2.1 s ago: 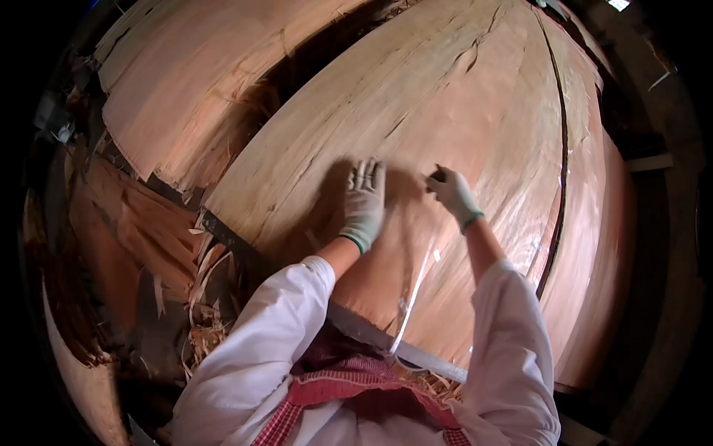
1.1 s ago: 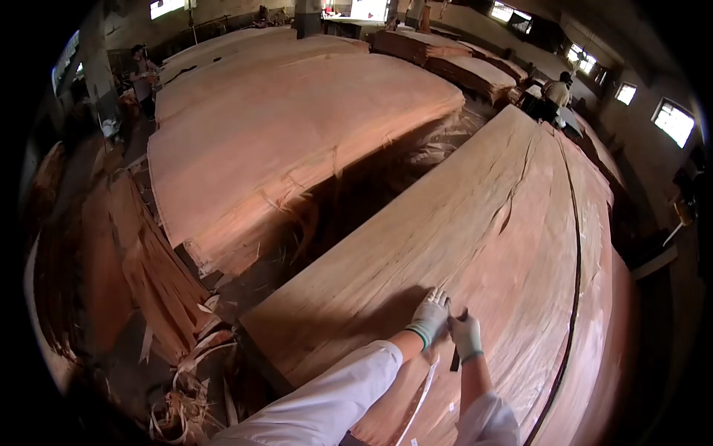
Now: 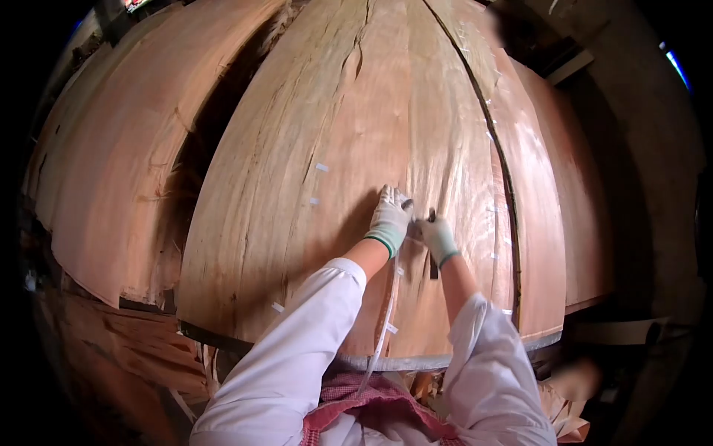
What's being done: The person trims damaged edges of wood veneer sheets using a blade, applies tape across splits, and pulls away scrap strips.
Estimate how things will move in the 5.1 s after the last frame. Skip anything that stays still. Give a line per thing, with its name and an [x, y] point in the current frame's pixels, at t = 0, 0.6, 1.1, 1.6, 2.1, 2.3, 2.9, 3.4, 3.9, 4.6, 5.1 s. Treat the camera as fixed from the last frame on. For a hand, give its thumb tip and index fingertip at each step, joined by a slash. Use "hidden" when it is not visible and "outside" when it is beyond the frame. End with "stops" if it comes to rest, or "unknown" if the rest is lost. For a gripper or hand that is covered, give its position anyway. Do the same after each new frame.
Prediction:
dark metal blade: [433, 245] [550, 430] outside [77, 356] [65, 212] [83, 165] [186, 8] outside outside outside outside
long white tape strip: [390, 299] outside outside [89, 372] [66, 239] [81, 187] [176, 18] outside outside outside outside
left hand: [406, 212]/[405, 195] [230, 377]/[226, 364] [206, 426]/[203, 418] [125, 344]/[132, 345] [108, 296]/[116, 301] [103, 288]/[110, 294] [140, 91]/[140, 89] outside outside outside outside
right hand: [419, 218]/[421, 223] [591, 412]/[586, 408] outside [65, 333]/[64, 327] [66, 185]/[66, 187] [89, 137]/[89, 140] [188, 4]/[190, 5] outside outside outside outside

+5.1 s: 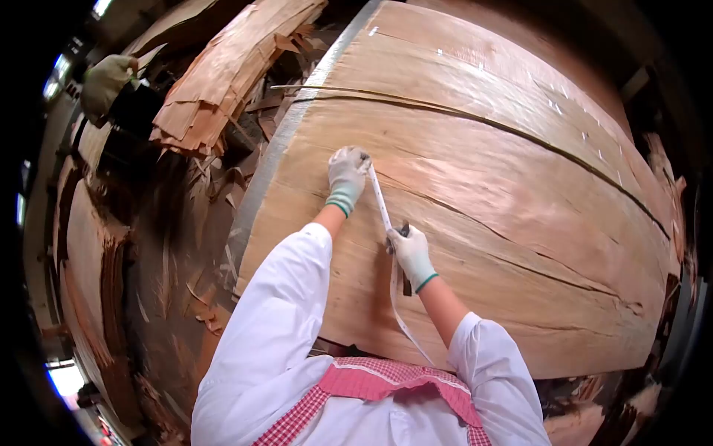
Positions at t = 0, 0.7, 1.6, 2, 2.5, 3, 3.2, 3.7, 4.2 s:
dark metal blade: [405, 259] [464, 275] [556, 270] [597, 299] [602, 253] [585, 264] [609, 244] [633, 263] [632, 344]
long white tape strip: [393, 268] [430, 277] [494, 316] [592, 294] [576, 279] [572, 264] [586, 268] [616, 280] [631, 341]
left hand: [369, 164]/[365, 161] [447, 226]/[457, 208] [545, 273]/[552, 260] [594, 290]/[591, 288] [598, 246]/[598, 244] [588, 214]/[589, 208] [590, 220]/[594, 211] [611, 247]/[610, 238] [636, 338]/[635, 336]
right hand: [390, 232]/[390, 237] [464, 246]/[463, 249] [556, 266]/[559, 271] [596, 292]/[594, 291] [599, 250]/[599, 246] [588, 242]/[585, 244] [606, 241]/[604, 244] [631, 258]/[629, 263] [633, 338]/[631, 340]

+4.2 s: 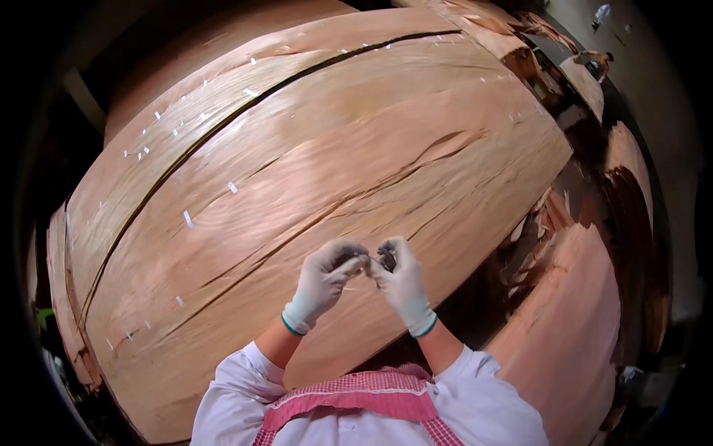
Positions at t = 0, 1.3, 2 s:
dark metal blade: [388, 261] [469, 158] [477, 125]
long white tape strip: [367, 269] [468, 172] [486, 154]
left hand: [363, 258]/[365, 254] [429, 163]/[422, 146] [459, 142]/[455, 130]
right hand: [368, 258]/[378, 258] [459, 160]/[461, 163] [474, 127]/[477, 127]

